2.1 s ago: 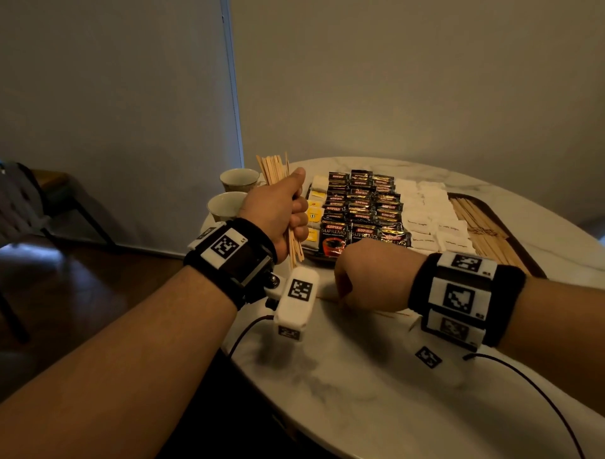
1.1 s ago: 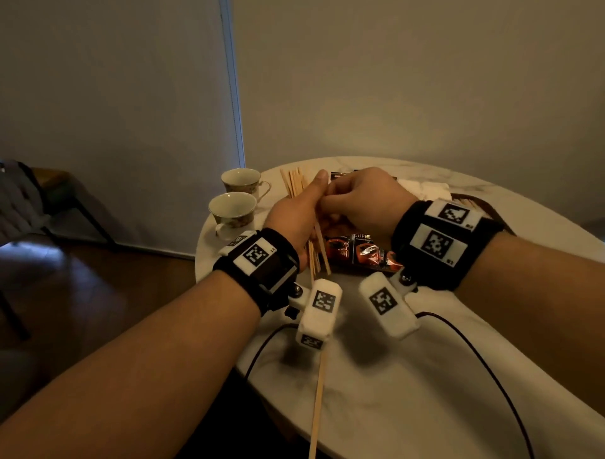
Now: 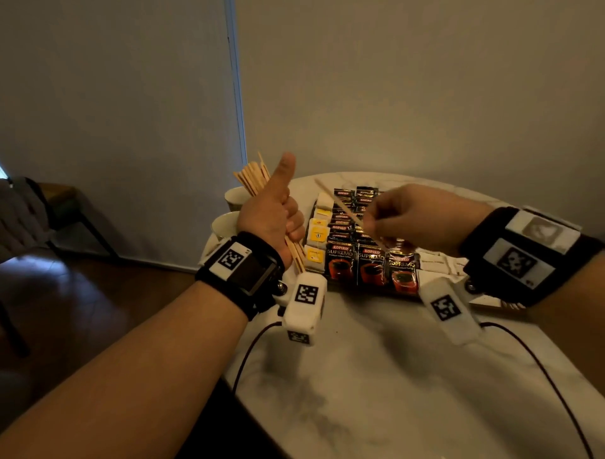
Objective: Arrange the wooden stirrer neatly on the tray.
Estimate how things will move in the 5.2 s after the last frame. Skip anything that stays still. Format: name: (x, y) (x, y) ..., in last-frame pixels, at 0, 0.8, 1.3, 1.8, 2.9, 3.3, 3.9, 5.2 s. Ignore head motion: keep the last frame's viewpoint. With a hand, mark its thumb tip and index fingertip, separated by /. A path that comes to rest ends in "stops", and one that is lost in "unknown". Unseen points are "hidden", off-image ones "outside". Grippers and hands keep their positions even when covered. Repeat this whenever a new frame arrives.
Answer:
bundle of wooden stirrers: (272, 214) (332, 201) (364, 201) (368, 186) (453, 190) (495, 243) (486, 280) (486, 283)
left hand: (294, 154)/(282, 198) (377, 169)/(364, 174) (423, 171)/(408, 190) (427, 158)/(407, 183) (499, 158)/(507, 169) (541, 187)/(532, 221) (499, 263)/(487, 255) (504, 266)/(496, 256)
right hand: (363, 227)/(365, 236) (370, 201)/(337, 212) (397, 195)/(363, 199) (420, 155)/(368, 189) (489, 182)/(510, 180) (514, 224)/(528, 223) (505, 264)/(519, 263) (530, 282)/(534, 272)

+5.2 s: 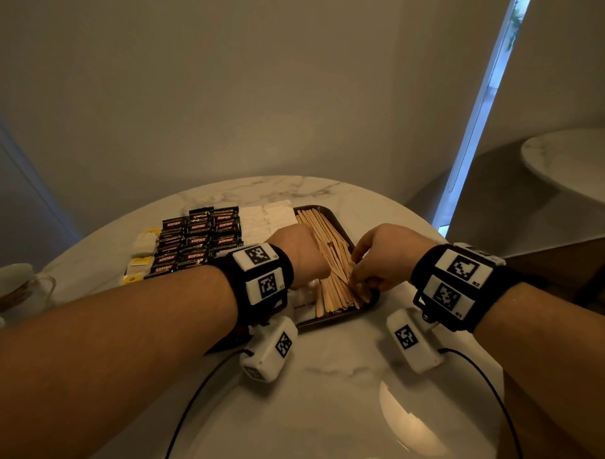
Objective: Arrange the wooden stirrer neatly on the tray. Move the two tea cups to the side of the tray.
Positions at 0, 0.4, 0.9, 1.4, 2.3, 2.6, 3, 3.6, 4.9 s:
bundle of wooden stirrers: (337, 273) (336, 270) (261, 215) stops
brown tray of sachets: (251, 260) (251, 260) (251, 271) (239, 265) (185, 229) stops
white patterned tea cup: outside outside outside outside outside outside outside outside (299, 211)
white patterned tea cup: (15, 292) (15, 292) (15, 292) (15, 292) (15, 292) (15, 292) (12, 290) (8, 288) (340, 198)
left hand: (323, 269)/(317, 259) (321, 292)/(323, 279) (288, 314)/(287, 301) (246, 314)/(236, 300) (181, 261)/(172, 254) (180, 260)/(170, 252) (58, 199)/(66, 219) outside (275, 202)/(286, 208)
right hand: (348, 277)/(353, 263) (355, 285)/(353, 272) (368, 273)/(360, 260) (345, 263)/(346, 267) (277, 221)/(282, 224) (277, 223)/(282, 225) (186, 216)/(174, 215) (13, 281)/(31, 281) (351, 202)/(347, 209)

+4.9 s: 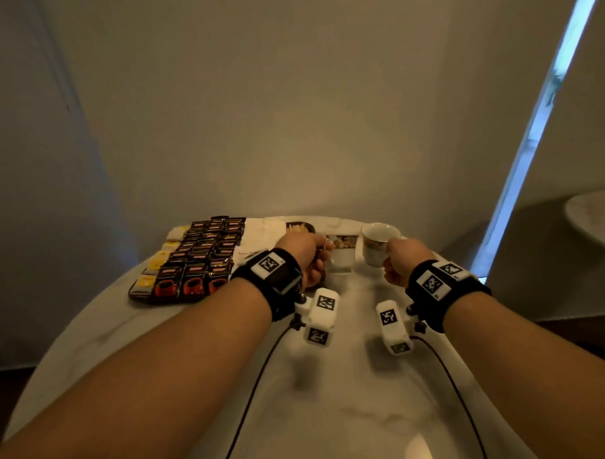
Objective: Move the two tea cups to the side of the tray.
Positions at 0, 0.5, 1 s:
white patterned tea cup: (340, 252) (342, 240) (344, 231)

